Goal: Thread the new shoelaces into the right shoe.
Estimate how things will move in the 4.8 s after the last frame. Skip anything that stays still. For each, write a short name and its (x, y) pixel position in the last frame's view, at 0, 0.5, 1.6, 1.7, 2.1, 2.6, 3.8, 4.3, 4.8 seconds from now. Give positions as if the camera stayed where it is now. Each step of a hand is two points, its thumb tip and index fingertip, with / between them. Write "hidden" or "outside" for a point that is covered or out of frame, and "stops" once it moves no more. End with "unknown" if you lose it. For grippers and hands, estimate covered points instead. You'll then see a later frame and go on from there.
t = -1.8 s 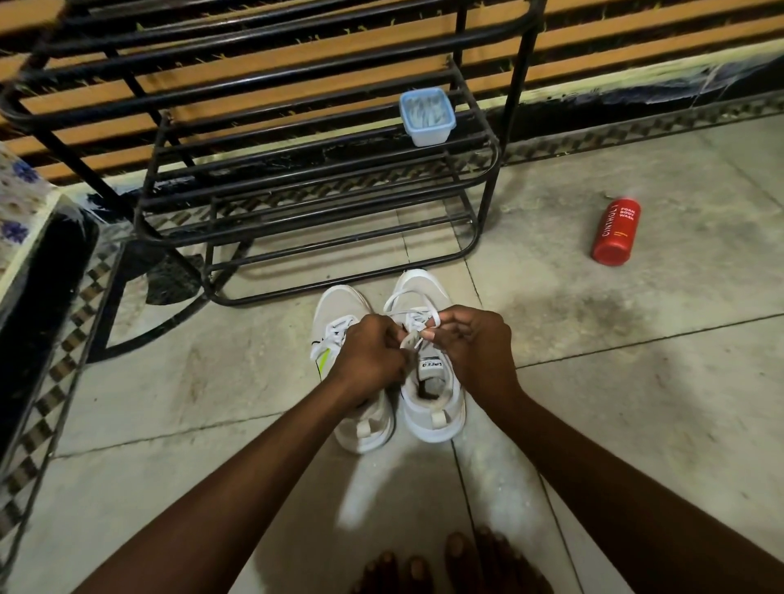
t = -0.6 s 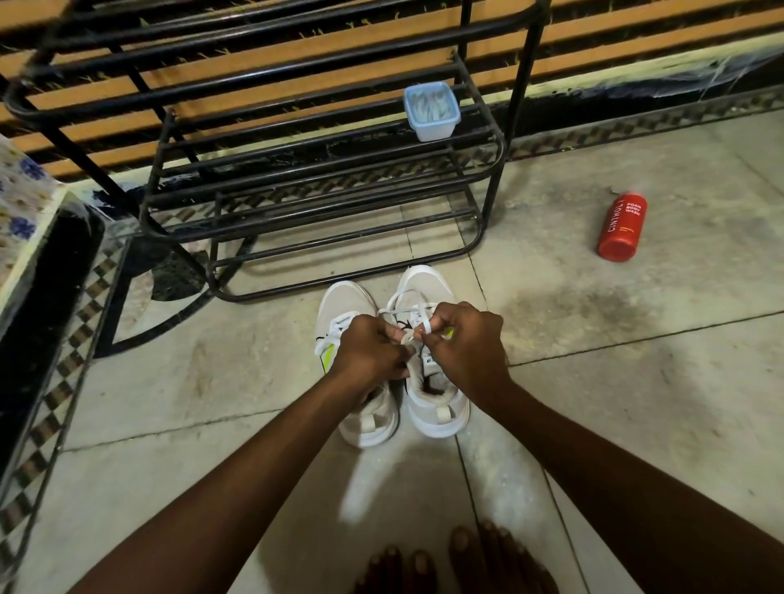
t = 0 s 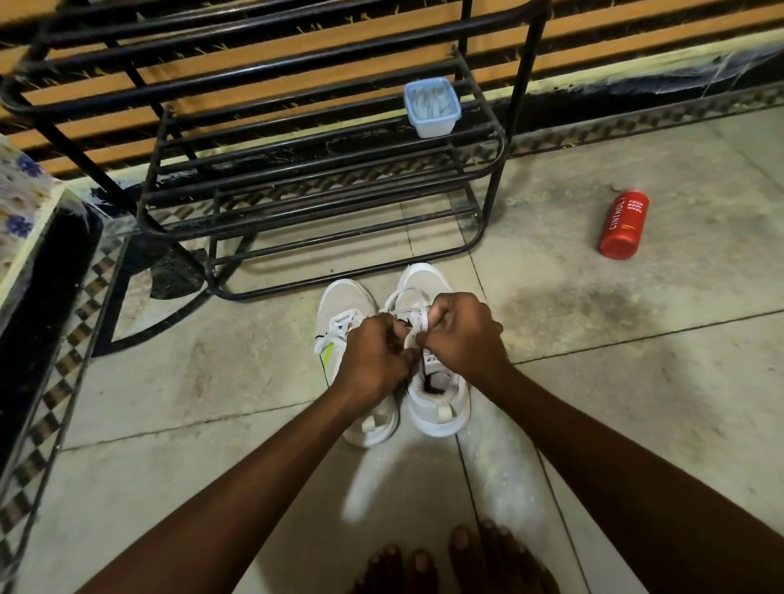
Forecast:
left hand: (412, 353)/(405, 345) (404, 349)/(405, 345) (389, 335)/(399, 332) (386, 340)/(399, 334) (405, 324)/(405, 325) (389, 299)/(393, 308) (388, 334)/(399, 316) (369, 319)/(373, 312) (389, 269)/(386, 274)
right hand: (417, 335)/(431, 328) (430, 335)/(422, 329) (440, 346)/(445, 330) (438, 346)/(444, 328) (440, 345)/(443, 329) (443, 347)/(444, 328) (450, 355)/(449, 322) (450, 353)/(450, 323) (436, 331)/(435, 283)

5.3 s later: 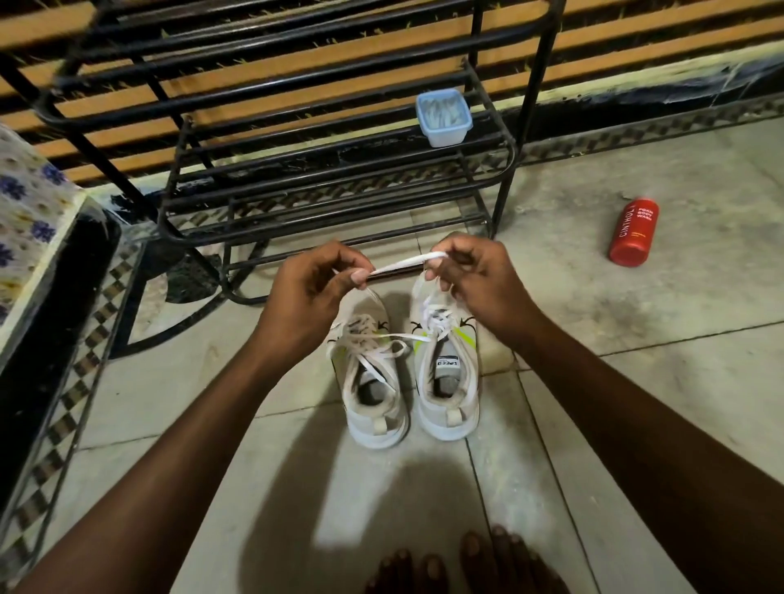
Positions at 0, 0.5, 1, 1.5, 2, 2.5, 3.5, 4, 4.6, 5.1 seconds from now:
white shoelace: (414, 262) (388, 291) (415, 274) (429, 309) (434, 313) (442, 312) (454, 309) (461, 316) (458, 317) (458, 326)
left hand: (362, 272)/(367, 276) (310, 332)/(313, 331) (365, 325)/(361, 328) (437, 335)/(424, 333) (445, 338)/(438, 342) (452, 332)/(446, 344) (451, 335)/(445, 344) (455, 339)/(456, 332) (452, 334)/(451, 332) (438, 338)/(449, 346)
right hand: (432, 263)/(431, 270) (427, 271)/(435, 245) (459, 300)/(456, 283) (456, 344)/(468, 332) (469, 353)/(471, 333) (466, 352)/(473, 330) (461, 351)/(479, 317) stops

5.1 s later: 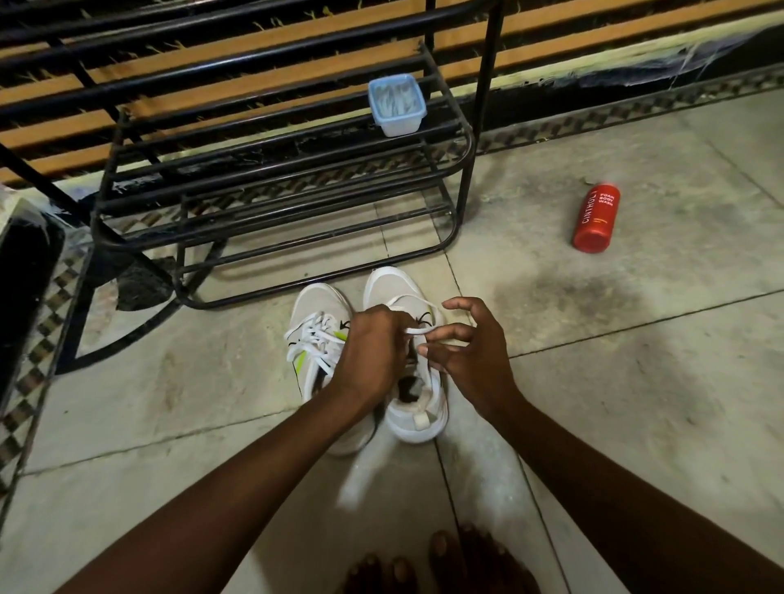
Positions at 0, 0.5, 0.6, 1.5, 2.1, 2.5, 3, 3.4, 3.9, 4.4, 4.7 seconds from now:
white shoelace: (419, 323) (425, 324) (420, 319) (415, 317) (408, 322) (430, 327) (433, 334) (436, 317) (415, 325) stops
left hand: (399, 337)/(410, 344) (402, 341)/(408, 344) (411, 331)/(410, 338) (409, 335)/(406, 338) (426, 367)/(412, 337) (429, 376)/(407, 326) (428, 381)/(399, 321) (426, 379)/(400, 310) (431, 377)/(397, 321) (418, 359)/(397, 322) (410, 348)/(396, 341)
right hand: (419, 351)/(444, 309) (417, 350)/(441, 303) (415, 350)/(440, 297) (431, 343)/(446, 299) (426, 337)/(436, 317) (480, 313)/(499, 290) (473, 311)/(464, 308) (463, 291)/(459, 308) (465, 302)/(469, 315) (449, 303)/(455, 317) (449, 301)/(447, 315)

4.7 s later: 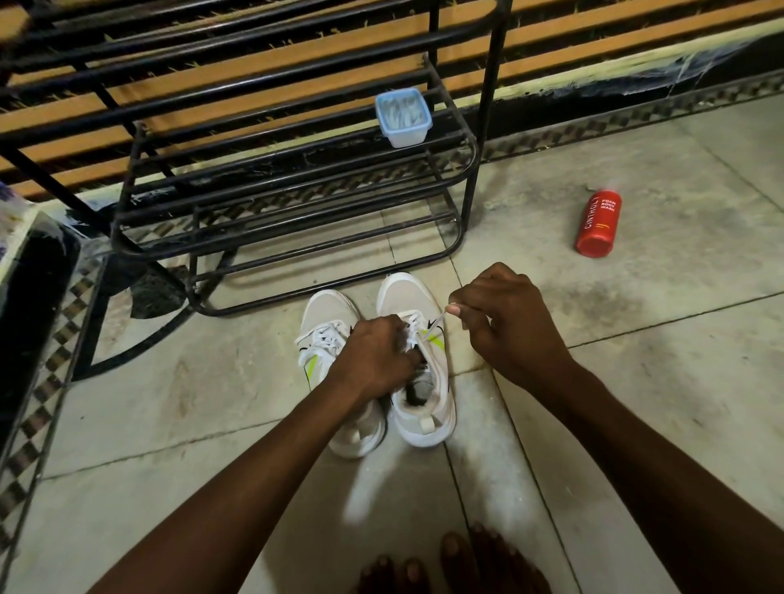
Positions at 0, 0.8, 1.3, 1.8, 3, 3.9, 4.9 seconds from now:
white shoelace: (424, 327) (408, 335) (375, 292) (403, 272) (390, 265) (393, 266) (395, 271)
left hand: (419, 351)/(405, 345) (379, 280)/(386, 282) (352, 218)/(364, 239) (364, 151)/(375, 168) (341, 121)/(348, 117) (358, 127)/(360, 122) (359, 129)/(362, 124)
right hand: (458, 304)/(455, 318) (447, 262)/(445, 269) (451, 211)/(436, 209) (423, 124)/(410, 140) (388, 105)/(383, 82) (398, 94)/(391, 80) (400, 99)/(398, 84)

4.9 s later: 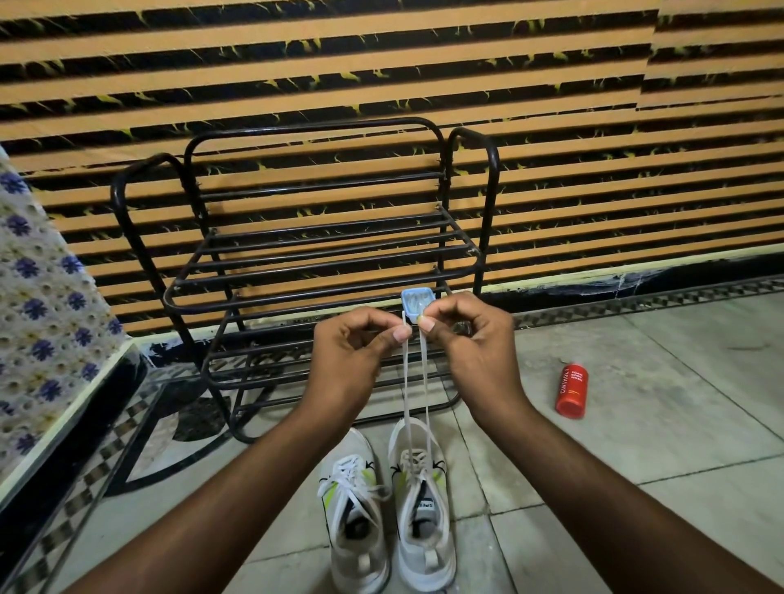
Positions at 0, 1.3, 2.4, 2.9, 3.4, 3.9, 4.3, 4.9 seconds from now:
white shoelace: (416, 404) (426, 474) (430, 475) (433, 478) (430, 475) (424, 471) (420, 467) (415, 467)
left hand: (403, 330)/(405, 329) (407, 480)/(417, 474) (421, 469)/(423, 470) (421, 472)/(422, 475) (420, 473)/(413, 471) (410, 478)/(415, 484) (392, 458)/(397, 459) (397, 456)/(390, 460)
right hand: (424, 321)/(424, 317) (429, 490)/(431, 475) (431, 498)/(434, 476) (432, 504)/(435, 473) (433, 501)/(437, 474) (433, 500)/(428, 478) (434, 507)/(430, 484) (428, 498)/(432, 482)

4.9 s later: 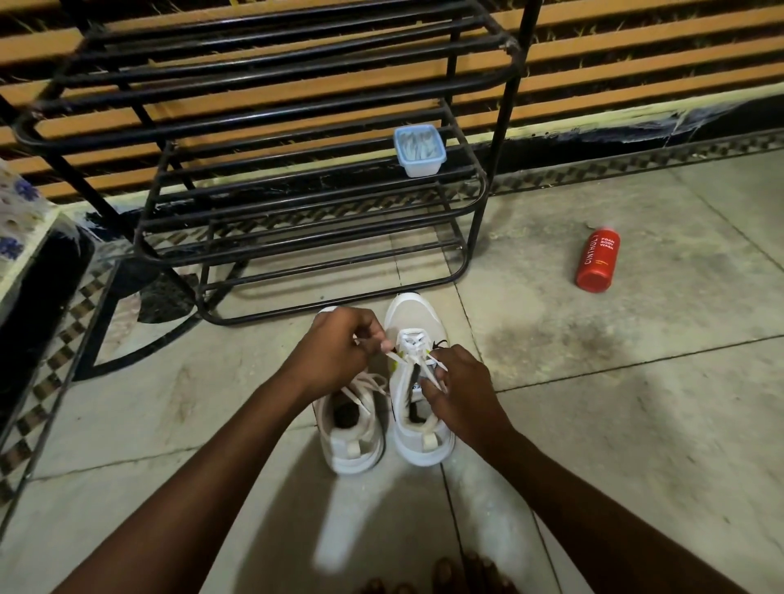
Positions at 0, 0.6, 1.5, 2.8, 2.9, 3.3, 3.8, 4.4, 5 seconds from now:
white shoelace: (412, 353) (405, 353) (413, 295) (413, 286) (412, 288) (422, 348) (421, 346) (408, 356) (408, 357)
left hand: (390, 342)/(382, 347) (371, 274)/(389, 277) (387, 158)/(401, 175) (390, 118)/(386, 121) (388, 119)/(385, 123) (377, 170)/(385, 177) (399, 357)/(404, 345) (426, 394)/(391, 367) (426, 399)/(397, 363)
right hand: (426, 382)/(430, 366) (457, 275)/(446, 275) (444, 152)/(450, 121) (420, 158)/(448, 119) (420, 158)/(448, 119) (463, 195)/(460, 183) (458, 329)/(440, 325) (419, 368)/(421, 355) (431, 358)/(418, 362)

